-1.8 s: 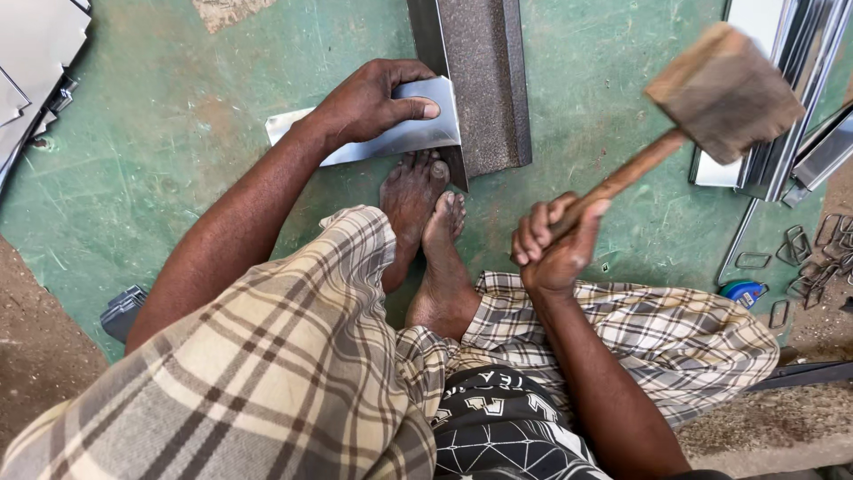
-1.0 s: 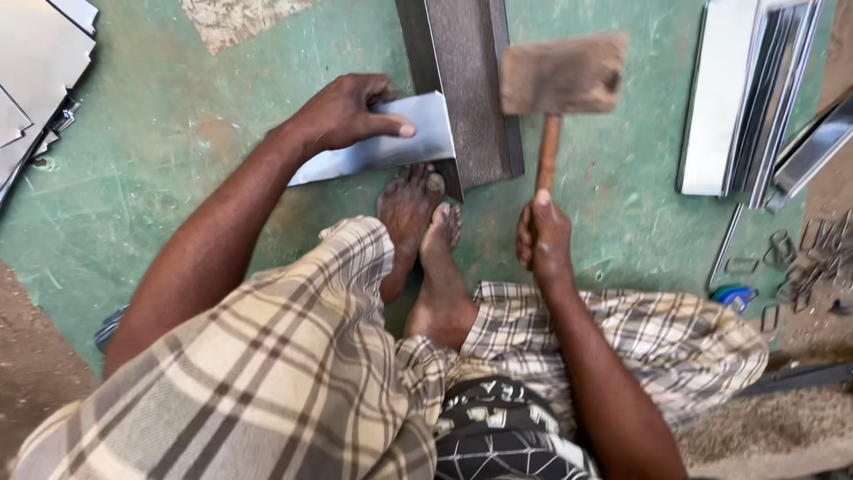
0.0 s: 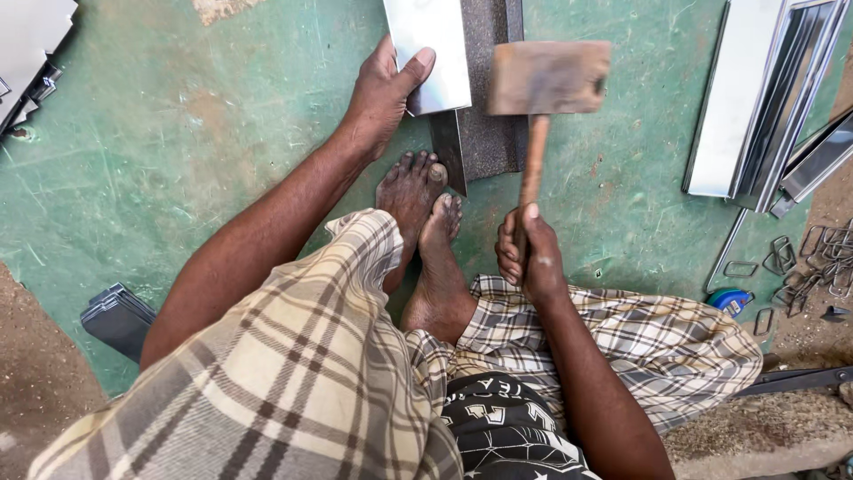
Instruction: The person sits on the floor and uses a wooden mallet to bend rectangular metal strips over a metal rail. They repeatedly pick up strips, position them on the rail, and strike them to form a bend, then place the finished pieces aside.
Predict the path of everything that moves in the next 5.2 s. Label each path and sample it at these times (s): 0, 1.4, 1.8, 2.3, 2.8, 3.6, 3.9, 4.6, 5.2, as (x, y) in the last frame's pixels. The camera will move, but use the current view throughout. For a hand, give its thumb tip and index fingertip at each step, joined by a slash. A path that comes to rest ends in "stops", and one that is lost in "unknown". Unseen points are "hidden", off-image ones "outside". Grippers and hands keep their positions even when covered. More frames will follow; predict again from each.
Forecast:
wooden mallet: (544, 107) (583, 125) (577, 104) (517, 82) (512, 56) (575, 28) outside (652, 74) (526, 116)
shiny metal strip: (429, 40) (423, 41) (421, 39) (420, 13) (428, 27) (431, 55) (429, 61) (423, 58) (425, 53)
left hand: (429, 52)/(426, 35) (435, 85)/(422, 48) (434, 79)/(425, 40) (439, 74)/(436, 31) (451, 88)/(443, 45) outside outside outside outside
right hand: (538, 205)/(510, 229) (543, 231)/(525, 229) (537, 214)/(518, 234) (525, 205)/(524, 220) (509, 168)/(515, 188) (564, 150)/(538, 175) (613, 144)/(583, 134) (559, 187)/(543, 197) (555, 221)/(536, 241)

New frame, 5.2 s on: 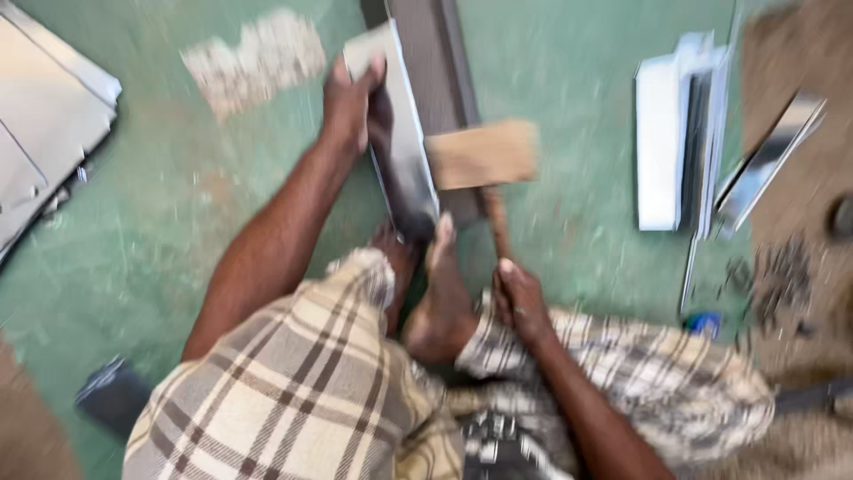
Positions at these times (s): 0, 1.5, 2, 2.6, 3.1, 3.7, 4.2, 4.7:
wooden mallet: (486, 173) (594, 104) (531, 158) (781, 256) (675, 160) (629, 99) (539, 42) (456, 46)
shiny metal strip: (396, 131) (395, 133) (396, 131) (389, 97) (395, 100) stops
left hand: (387, 52)/(377, 35) (384, 45)/(377, 43) (389, 76)/(362, 70) (422, 183)/(380, 94) (415, 176)/(375, 90) (422, 185)/(380, 94) (424, 191)/(384, 99) (423, 193)/(384, 104)
right hand: (524, 260)/(511, 281) (549, 202)/(514, 220) (523, 237)/(503, 267) (695, 276)/(636, 257) (578, 239)/(540, 254) (549, 186)/(516, 215) (520, 121)/(496, 153) (505, 76)/(484, 112)

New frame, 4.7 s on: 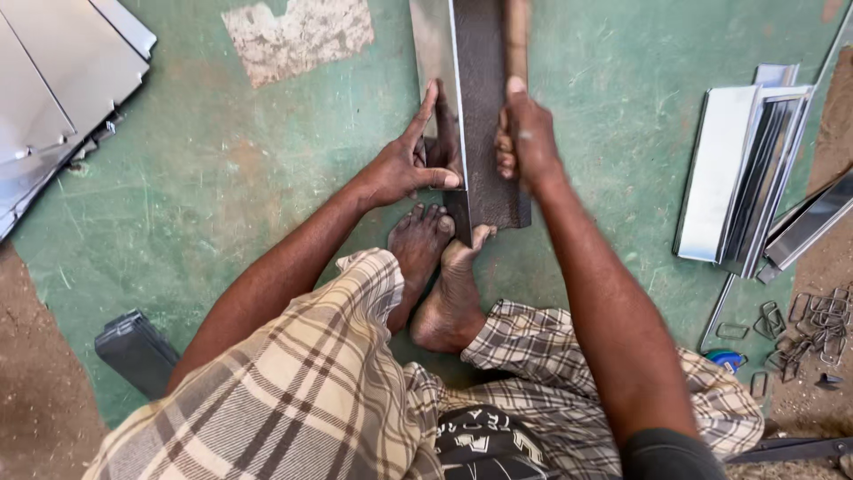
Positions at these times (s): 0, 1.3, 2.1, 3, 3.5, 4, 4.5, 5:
wooden mallet: (516, 33) (689, 202) (550, 116) (559, 120) (701, 55) (598, 71) (605, 184) (665, 91)
shiny metal strip: (439, 88) (443, 100) (437, 77) (444, 115) stops
left hand: (455, 185)/(427, 86) (447, 150)/(447, 138) (455, 127)/(454, 115) (434, 11)/(438, 0) (432, 20)/(435, 16) (428, 17)/(433, 13) (426, 17)/(432, 6) (430, 14)/(438, 15)
right hand: (564, 73)/(533, 109) (576, 276)/(559, 273) (559, 213)/(559, 239) (549, 220)/(538, 244) (594, 152)/(558, 162) (557, 207)/(540, 226) (564, 279)/(541, 282) (579, 197)/(548, 217)

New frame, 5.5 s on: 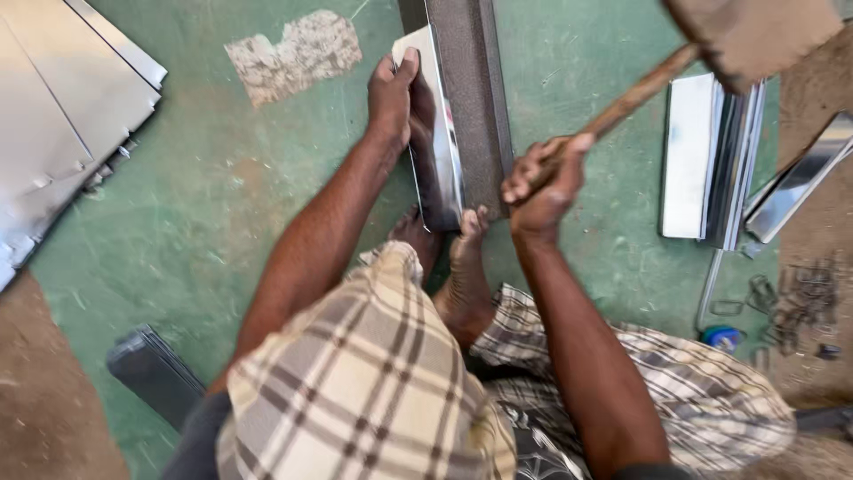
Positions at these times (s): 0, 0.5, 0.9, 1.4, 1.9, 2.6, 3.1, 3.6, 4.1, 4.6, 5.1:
wooden mallet: (706, 47) (551, 165) (683, 103) (556, 176) (738, 181) (494, 76) (606, 88) (586, 172) stops
shiny metal strip: (431, 128) (431, 126) (433, 114) (435, 120) (433, 118) (433, 109) (433, 126) (436, 123) (456, 161) (406, 161) (439, 170)
left hand: (414, 30)/(423, 33) (432, 134)/(389, 73) (453, 194)/(427, 103) (454, 191)/(423, 95) (450, 192)/(420, 105) (452, 200)/(420, 113) (453, 206)/(419, 118) (456, 142)/(407, 114) (441, 170)/(493, 171) (429, 199)/(393, 142) (448, 199)/(414, 135)
right hand: (561, 143)/(529, 170) (554, 235)/(534, 260) (627, 245)/(588, 257) (549, 262)/(529, 283) (582, 252)/(550, 262) (563, 168)/(534, 194) (564, 129)/(534, 153) (561, 245)/(575, 246) (521, 214)/(471, 202) (426, 218)/(422, 191) (460, 214)/(447, 193)

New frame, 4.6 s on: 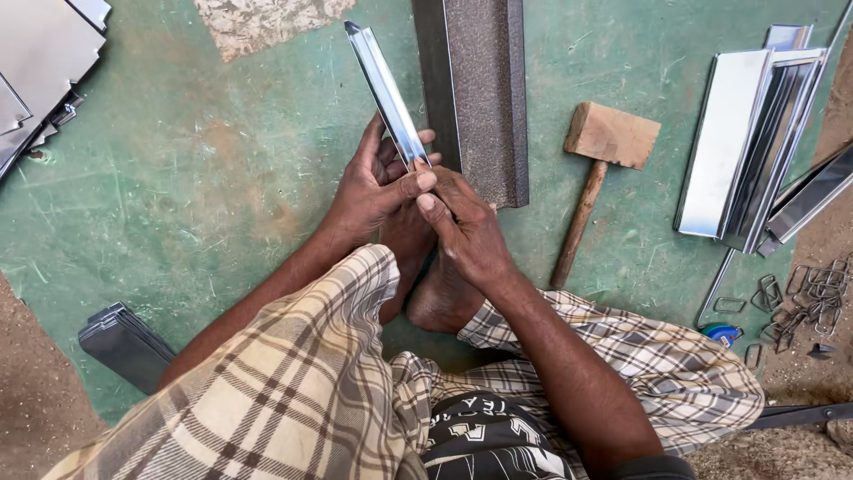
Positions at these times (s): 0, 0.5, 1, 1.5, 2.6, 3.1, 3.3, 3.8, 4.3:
shiny metal strip: (404, 131) (441, 144) (453, 139) (443, 152) (428, 160) (443, 158) (451, 152) (514, 125) (501, 134)
shiny metal strip: hidden hidden hidden hidden hidden (435, 158) (435, 159) (460, 120) (462, 123)
left hand: (427, 178)/(389, 105) (450, 180)/(414, 99) (455, 177)/(419, 103) (442, 188)/(421, 108) (436, 198)/(403, 110) (442, 206)/(424, 100) (436, 209)/(430, 116) (481, 164)/(434, 54) (474, 171)/(424, 68)
right hand: (424, 201)/(420, 167) (462, 198)/(448, 169) (471, 189)/(447, 182) (457, 206)/(448, 174) (447, 211)/(447, 173) (449, 218)/(449, 176) (443, 221)/(465, 168) (505, 177)/(535, 141) (494, 182)/(521, 147)

